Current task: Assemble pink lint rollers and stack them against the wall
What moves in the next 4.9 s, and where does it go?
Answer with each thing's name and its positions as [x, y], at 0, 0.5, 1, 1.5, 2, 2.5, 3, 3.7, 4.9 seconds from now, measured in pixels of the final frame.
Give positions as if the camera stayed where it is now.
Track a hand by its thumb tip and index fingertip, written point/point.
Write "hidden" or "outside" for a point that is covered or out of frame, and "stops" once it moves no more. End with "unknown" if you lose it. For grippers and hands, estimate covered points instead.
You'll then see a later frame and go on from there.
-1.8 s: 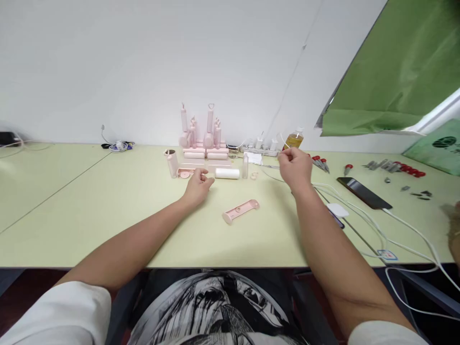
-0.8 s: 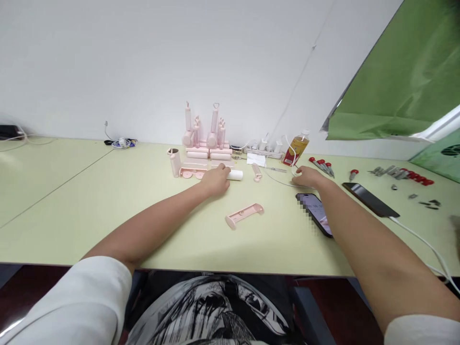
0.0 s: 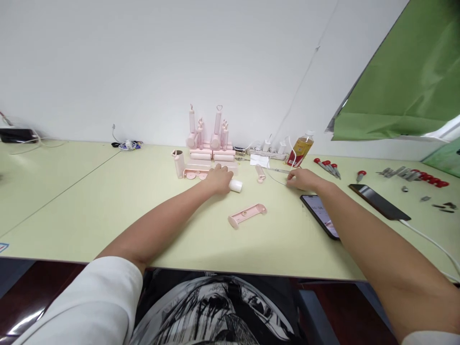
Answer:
white lint roll: [231, 184] [230, 195] [226, 195] [225, 191] [227, 184] [231, 187] [228, 181] [208, 176] [218, 181]
pink roller frame: [247, 215] [247, 215] [247, 215] [247, 215] [247, 215] [247, 215] [247, 215] [247, 215] [238, 166]
round pink end cap: hidden hidden [301, 180] [287, 179] [262, 164] [238, 176] [235, 172] [209, 163] [219, 166]
left hand: [228, 189]/[230, 181] [224, 202]/[227, 193] [222, 203]/[223, 193] [223, 200]/[224, 189] [227, 196]/[227, 182] [236, 198]/[236, 183] [233, 193]/[232, 177] [211, 168]/[210, 162] [227, 180]/[216, 159]
right hand: [288, 183]/[288, 182] [305, 185]/[304, 183] [300, 185]/[300, 183] [286, 184]/[286, 181] [258, 167]/[257, 164] [239, 176]/[231, 168] [242, 181]/[252, 154] [262, 220]/[250, 201] [240, 180]/[253, 182]

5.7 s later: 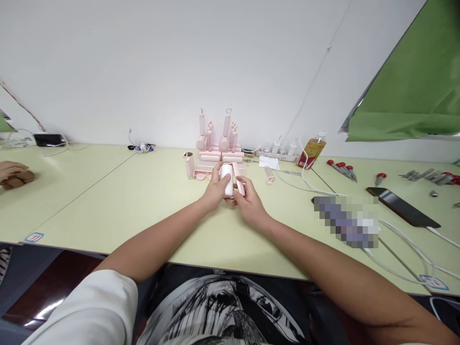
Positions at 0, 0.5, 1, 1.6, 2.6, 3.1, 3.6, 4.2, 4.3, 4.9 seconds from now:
white lint roll: [227, 179] [232, 185] [228, 193] [237, 198] [231, 201] [232, 201] [234, 191] [234, 192] [234, 191] [230, 189]
pink roller frame: [238, 179] [239, 185] [239, 191] [243, 208] [233, 214] [234, 213] [242, 191] [241, 191] [241, 190] [236, 195]
left hand: [231, 173]/[222, 163] [243, 187]/[237, 187] [236, 178]/[232, 192] [247, 187]/[242, 186] [234, 210]/[239, 197] [236, 210]/[241, 197] [238, 203]/[243, 182] [240, 206]/[241, 179] [239, 203]/[239, 180] [231, 198]/[231, 181]
right hand: [233, 191]/[235, 179] [235, 193]/[236, 185] [237, 199]/[234, 187] [243, 182]/[241, 189] [245, 205]/[241, 207] [246, 203]/[243, 206] [241, 197]/[238, 190] [241, 191]/[236, 187] [241, 190]/[237, 187] [271, 180]/[267, 174]

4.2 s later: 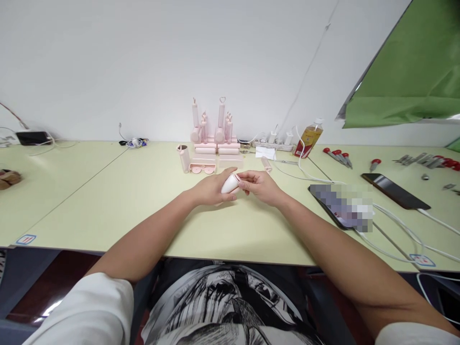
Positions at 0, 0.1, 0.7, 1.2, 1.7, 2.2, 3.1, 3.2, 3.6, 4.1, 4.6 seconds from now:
pink roller frame: [237, 183] [237, 182] [232, 187] [230, 184] [226, 191] stops
translucent pink roller handle: [267, 164] [267, 164] [267, 164] [267, 164] [266, 163] [269, 153] [231, 176] [231, 177] [232, 181] stops
small pink hanging loop plug: hidden hidden hidden [257, 175] [259, 172] [259, 172] [249, 175] [247, 176] [245, 179] stops
left hand: [237, 198]/[238, 171] [236, 195]/[235, 172] [228, 190]/[227, 173] [226, 186]/[225, 171] [224, 186]/[223, 181] [225, 182]/[224, 174] [232, 181]/[230, 175] [232, 181]/[229, 176] [234, 186]/[232, 183] [233, 188]/[229, 185] [233, 188]/[228, 185]
right hand: [237, 183]/[233, 179] [237, 182]/[233, 179] [267, 171]/[263, 164] [257, 179]/[252, 176] [267, 178]/[262, 170] [277, 157]/[278, 155] [249, 176]/[247, 179] [248, 175]/[246, 179] [245, 181]/[245, 186] stops

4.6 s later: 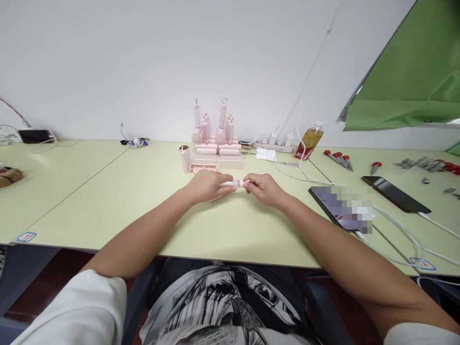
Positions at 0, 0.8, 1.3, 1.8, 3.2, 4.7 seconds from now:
white lint roll: hidden [224, 185] [221, 179] [213, 164] [237, 174] [242, 166]
pink roller frame: [221, 196] [226, 191] [223, 188] [219, 168] [245, 178] [247, 173]
translucent pink roller handle: [231, 183] [237, 173] [238, 174] [235, 173] [250, 182] [254, 181]
small pink hanging loop plug: [244, 183] [252, 180] [254, 178] hidden hidden hidden
clear roller cover: [231, 163] [231, 163] [231, 163] [231, 163] hidden [241, 162]
left hand: [233, 189]/[228, 185] [230, 183]/[222, 166] [229, 185]/[222, 183] [218, 161]/[218, 166] [239, 155]/[244, 173] [240, 166]/[242, 159]
right hand: [244, 185]/[245, 190] [244, 184]/[243, 181] [244, 183]/[246, 178] [245, 179]/[242, 175] [243, 187]/[244, 187] [243, 184]/[247, 187]

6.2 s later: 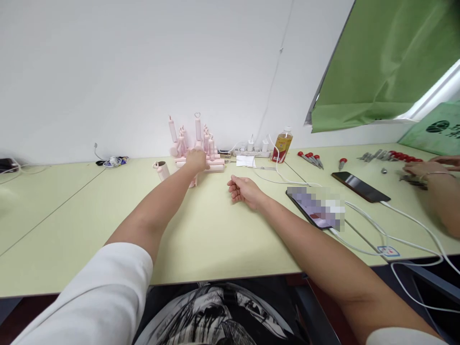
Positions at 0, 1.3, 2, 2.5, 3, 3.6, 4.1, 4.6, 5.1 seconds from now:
white lint roll: [162, 172] [120, 139] [233, 181] [230, 185] [224, 193] [222, 194] [223, 195] [226, 193] [230, 193]
round pink end cap: hidden [190, 184] hidden hidden hidden [209, 191] [212, 190] [218, 191] [225, 183]
round pink end cap: [168, 195] [168, 195] [168, 195] [168, 195] [168, 195] [168, 195] [168, 195] [168, 195] [178, 193]
left hand: [208, 168]/[204, 161] [115, 143]/[115, 146] [201, 193]/[194, 184] [202, 202]/[195, 196] [200, 193]/[197, 196] [213, 193]/[214, 188] [213, 193]/[214, 188] [214, 201]/[218, 184] [186, 196]/[184, 191]
right hand: [231, 176]/[229, 184] [224, 188]/[225, 190] [223, 186]/[228, 182] [221, 192]/[225, 186] [221, 205]/[220, 195] [216, 206]/[216, 195] [216, 206]/[216, 195] [216, 200]/[220, 195] [223, 189]/[224, 178]

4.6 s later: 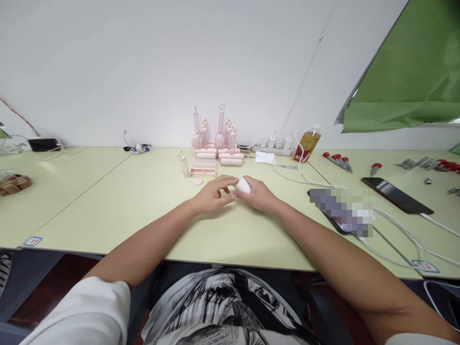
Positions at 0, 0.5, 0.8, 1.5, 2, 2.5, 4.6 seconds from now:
pink roller frame: [203, 172] [203, 172] [203, 172] [203, 172] [203, 172] [203, 172] [208, 188]
round pink end cap: [238, 182] [245, 175] [251, 177] [250, 186] hidden hidden hidden
round pink end cap: [197, 181] [205, 179] [209, 178] [220, 175] [227, 183] [229, 182] [229, 187]
left hand: [233, 192]/[237, 177] [203, 185]/[201, 180] [203, 189]/[203, 187] [223, 177]/[221, 171] [228, 185]/[226, 177] [229, 185]/[228, 176] [222, 183]/[219, 182]
right hand: [234, 192]/[237, 188] [241, 182]/[242, 172] [245, 175]/[252, 174] [242, 184]/[247, 179] [234, 196]/[232, 187] [235, 195]/[231, 185] [235, 196]/[229, 183]

